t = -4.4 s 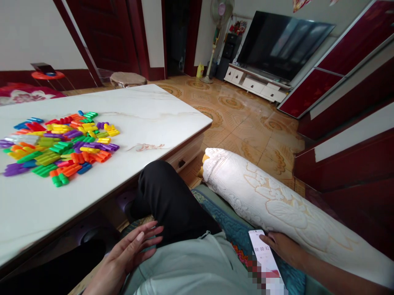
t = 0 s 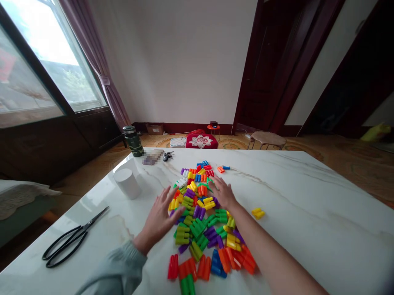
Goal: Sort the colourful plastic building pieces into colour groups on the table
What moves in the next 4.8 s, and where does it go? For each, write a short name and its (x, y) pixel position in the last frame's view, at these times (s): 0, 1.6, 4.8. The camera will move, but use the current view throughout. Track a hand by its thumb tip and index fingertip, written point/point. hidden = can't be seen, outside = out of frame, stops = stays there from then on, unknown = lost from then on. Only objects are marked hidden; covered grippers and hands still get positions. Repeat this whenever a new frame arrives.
pile of colourful plastic building pieces: (206, 223) (177, 213) (176, 217)
left hand: (185, 212)/(180, 191) (207, 254)/(210, 243) (130, 229)/(127, 215)
right hand: (212, 184)/(212, 179) (196, 172)/(195, 170) unknown

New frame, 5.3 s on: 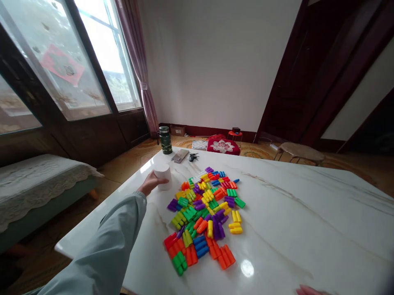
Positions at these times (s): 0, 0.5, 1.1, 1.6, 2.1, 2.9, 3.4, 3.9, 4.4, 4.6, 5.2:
white paper roll: (163, 176) (154, 171) stops
pile of colourful plastic building pieces: (204, 215) (204, 215) (213, 216) (230, 224) (237, 223) (235, 218) (239, 219) (240, 226) (247, 235) (247, 234) (246, 230)
left hand: (168, 179)/(161, 167) (165, 185)/(157, 178) (203, 203)/(198, 194) (227, 209)/(221, 198) outside/(229, 249) (202, 174)/(202, 171) (225, 184)/(223, 181) (229, 173)/(227, 173) (235, 219)/(228, 197) outside/(237, 249) (246, 288)/(239, 240)

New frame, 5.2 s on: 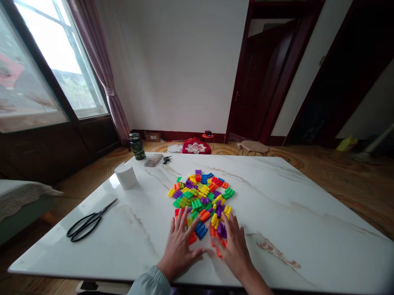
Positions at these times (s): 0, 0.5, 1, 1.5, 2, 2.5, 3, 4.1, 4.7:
green plastic building piece: (229, 193) (229, 193) (229, 189) (231, 192) (228, 197) (212, 213) (236, 177) (228, 175) (228, 175)
left hand: (204, 244)/(199, 214) (204, 228)/(199, 204) (204, 228)/(195, 205) (203, 227)/(194, 204) (201, 217)/(201, 207) (209, 216)/(208, 214) (200, 231)/(194, 206) stops
right hand: (214, 228)/(221, 209) (222, 214)/(224, 204) (233, 194)/(229, 184) (229, 197)/(231, 190) (227, 198)/(225, 195) (214, 214)/(214, 212) (238, 181)/(237, 179) (232, 178)/(230, 173) (220, 192)/(217, 189)

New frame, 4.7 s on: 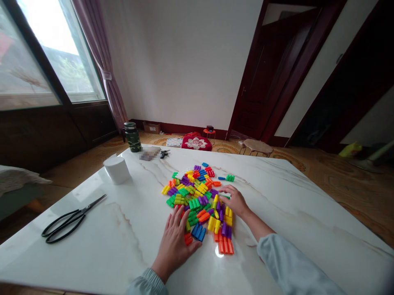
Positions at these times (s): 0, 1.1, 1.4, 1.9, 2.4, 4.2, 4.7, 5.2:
green plastic building piece: hidden (214, 191) (239, 189) (242, 192) (234, 184) (231, 181) stops
green plastic building piece: hidden hidden (184, 192) (184, 192) (184, 192) hidden (234, 188) (237, 193)
right hand: (221, 197)/(217, 193) (216, 185)/(216, 191) (239, 188)/(241, 188) (242, 193)/(241, 187) (236, 187)/(235, 184) (182, 188)/(179, 189) (235, 184)/(232, 184) (239, 193)/(239, 192)

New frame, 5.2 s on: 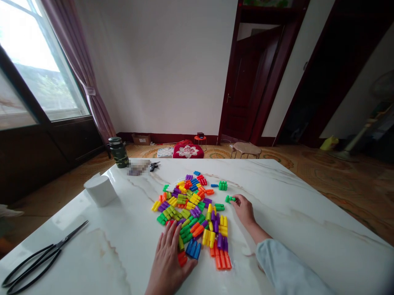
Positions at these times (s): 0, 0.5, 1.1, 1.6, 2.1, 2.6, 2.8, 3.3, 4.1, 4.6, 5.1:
green plastic building piece: (231, 199) (224, 190) (223, 191) (223, 191) (223, 191) (223, 191) (223, 191) (223, 191) (223, 191) (223, 191) hidden
olive-green plastic building piece: hidden hidden hidden hidden (181, 198) (232, 196) (235, 201) (228, 196) (234, 196) (222, 195) (220, 194)
right hand: (232, 200)/(233, 198) (227, 192)/(228, 189) (225, 199)/(225, 197) (180, 209)/(173, 199) (181, 204)/(175, 203) (233, 199)/(233, 192) (236, 204)/(234, 194) (229, 196)/(229, 194) (238, 201)/(234, 191) (226, 196)/(223, 193) (215, 193)/(213, 192)

